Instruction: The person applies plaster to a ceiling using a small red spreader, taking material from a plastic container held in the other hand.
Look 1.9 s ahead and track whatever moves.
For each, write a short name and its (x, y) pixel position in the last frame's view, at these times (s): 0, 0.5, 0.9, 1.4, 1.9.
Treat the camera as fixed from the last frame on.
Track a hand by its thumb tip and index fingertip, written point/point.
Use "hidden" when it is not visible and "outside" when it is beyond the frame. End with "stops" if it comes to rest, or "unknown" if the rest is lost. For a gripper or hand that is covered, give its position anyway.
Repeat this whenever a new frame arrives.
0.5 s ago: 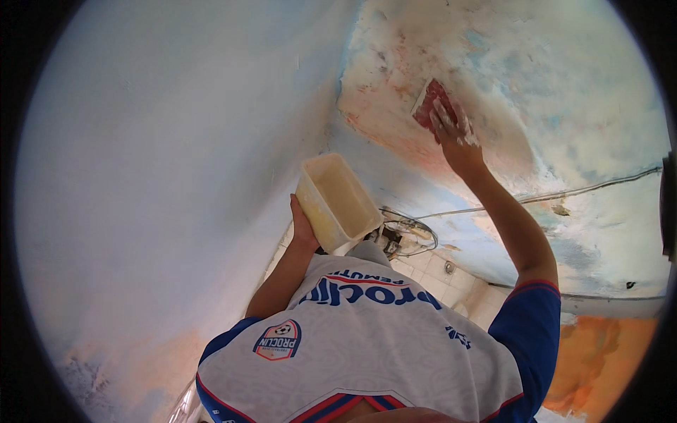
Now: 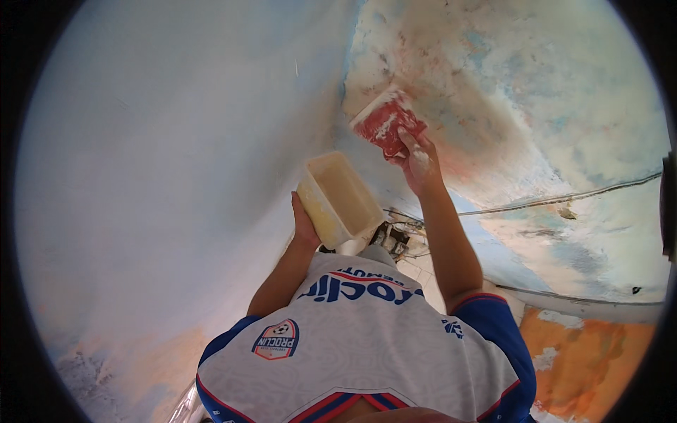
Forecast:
red plastic spreader: (388, 123) (398, 174) (414, 204) (473, 233) (503, 230)
cream plastic plaster container: (338, 200) (343, 189) (351, 202) (388, 228) (416, 235)
left hand: (294, 192)/(326, 180) (292, 180)/(327, 168) (299, 192)/(338, 171) (349, 209)/(381, 188) (365, 230)/(393, 202)
right hand: (398, 132)/(394, 124) (412, 191)/(409, 178) (441, 228)/(435, 210) (489, 253)/(494, 233) (511, 247)/(518, 226)

